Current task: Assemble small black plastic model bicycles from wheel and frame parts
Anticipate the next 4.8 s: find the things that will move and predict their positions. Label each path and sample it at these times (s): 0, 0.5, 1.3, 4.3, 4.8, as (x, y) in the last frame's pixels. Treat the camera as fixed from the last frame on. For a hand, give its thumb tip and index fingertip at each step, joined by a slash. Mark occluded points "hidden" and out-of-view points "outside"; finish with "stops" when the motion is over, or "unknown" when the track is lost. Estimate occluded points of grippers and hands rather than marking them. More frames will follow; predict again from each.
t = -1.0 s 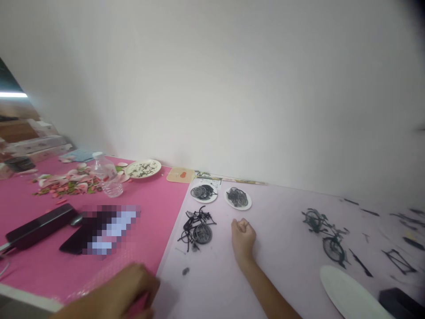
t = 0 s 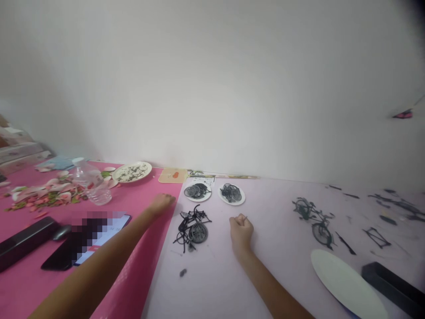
small black screwdriver: (242, 221) (242, 220) (236, 219) (229, 224) (228, 224)
left hand: (169, 202)/(168, 207) (170, 204)/(168, 208) (173, 209)/(167, 212) unknown
right hand: (232, 221)/(242, 226) (232, 221)/(243, 227) (228, 219)/(237, 226) (220, 220)/(230, 228) (220, 221)/(230, 228)

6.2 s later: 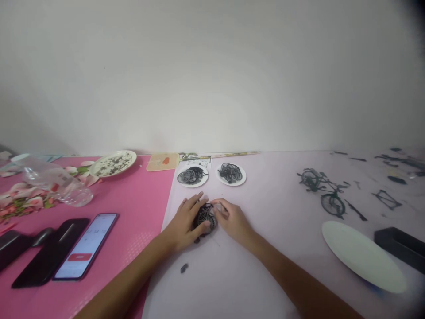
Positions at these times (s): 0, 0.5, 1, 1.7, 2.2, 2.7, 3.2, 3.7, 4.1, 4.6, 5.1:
partly assembled black model bicycle: (203, 218) (196, 220) (198, 220) (198, 219) (196, 220) (197, 220) (197, 217) (197, 215) stops
bare black model bicycle frame: hidden (213, 206) (215, 206) (219, 207) (224, 209) (211, 204) (210, 203) (209, 202) (208, 200) stops
spoked model bicycle wheel: (209, 221) (212, 221) (217, 221) (221, 221) (222, 221) (220, 220) (218, 218) stops
left hand: (208, 222)/(209, 199) (192, 214)/(195, 202) (205, 246)/(203, 204) (201, 223)/(203, 201) (190, 216)/(191, 199) (187, 236)/(191, 201) (189, 208)/(191, 200) (194, 211)/(193, 196) (194, 211)/(194, 194) (191, 208)/(189, 190) (192, 206)/(191, 190)
right hand: (216, 210)/(211, 204) (218, 209)/(214, 207) (219, 204)/(217, 201) (226, 196)/(228, 200) (239, 193)/(242, 196) (209, 242)/(205, 201) (209, 225)/(205, 206) (209, 224)/(206, 205) (209, 223)/(206, 205) (211, 222)/(207, 205) (212, 216)/(209, 206)

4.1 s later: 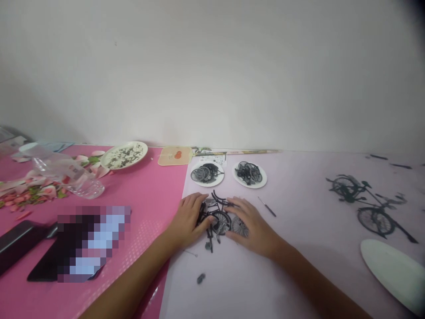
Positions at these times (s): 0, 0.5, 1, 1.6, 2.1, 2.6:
bare black model bicycle frame: (224, 203) (227, 203) (228, 203) (229, 207) stops
spoked model bicycle wheel: (238, 225) (240, 226) (240, 224) (243, 229) (242, 232) (241, 234)
left hand: (212, 217)/(211, 197) (208, 214)/(206, 193) (210, 211)/(208, 193) (207, 209)/(209, 200) (208, 212)/(207, 198) (211, 222)/(210, 197)
right hand: (228, 232)/(224, 210) (230, 230)/(225, 210) (231, 224)/(227, 212) (234, 217)/(230, 212) (240, 208)/(237, 197) (239, 215)/(234, 202)

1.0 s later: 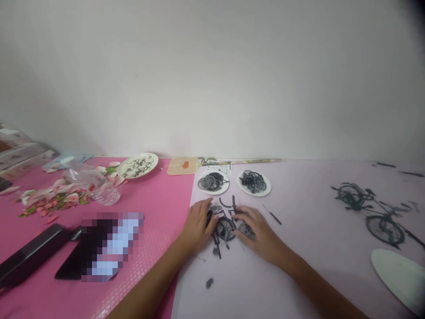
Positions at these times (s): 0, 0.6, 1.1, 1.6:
spoked model bicycle wheel: (246, 230) (248, 235) (247, 237) (247, 240)
left hand: (216, 217)/(215, 200) (213, 215)/(215, 207) (214, 217)/(214, 205) (217, 227)/(216, 204)
right hand: (237, 230)/(233, 218) (240, 223)/(236, 219) (244, 215)/(241, 204) (244, 221)/(239, 209)

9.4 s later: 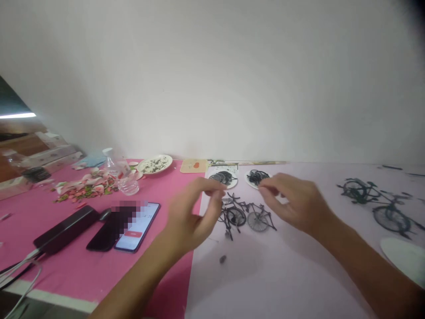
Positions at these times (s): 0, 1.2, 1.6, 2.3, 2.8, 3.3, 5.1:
bare black model bicycle frame: (255, 211) (245, 206) (244, 206) (245, 206) (246, 207) (248, 208) (266, 215)
spoked model bicycle wheel: (258, 221) (256, 213) (257, 211) (257, 208) (259, 207) (258, 206) hidden
left hand: (217, 196)/(226, 189) (230, 227)/(237, 208) (228, 215)/(234, 211) (222, 210)/(226, 212) (220, 205)/(223, 206) (219, 202)/(224, 204) (216, 198)/(217, 196)
right hand: (264, 193)/(260, 193) (251, 222)/(248, 205) (251, 215)/(250, 207) (249, 210)/(249, 206) (251, 205)/(253, 205) (256, 200)/(255, 204) unknown

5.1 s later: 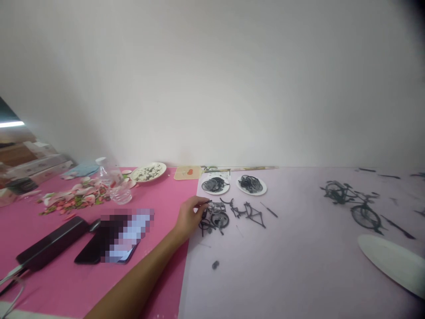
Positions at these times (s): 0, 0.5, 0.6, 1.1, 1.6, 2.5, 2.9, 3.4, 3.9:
left hand: (208, 204)/(209, 201) (207, 204)/(209, 202) (206, 204)/(209, 201) (208, 202)/(208, 200) (221, 213)/(219, 207) (223, 216)/(221, 209) (223, 214)/(223, 209) (221, 214)/(223, 210) (221, 217)/(224, 213)

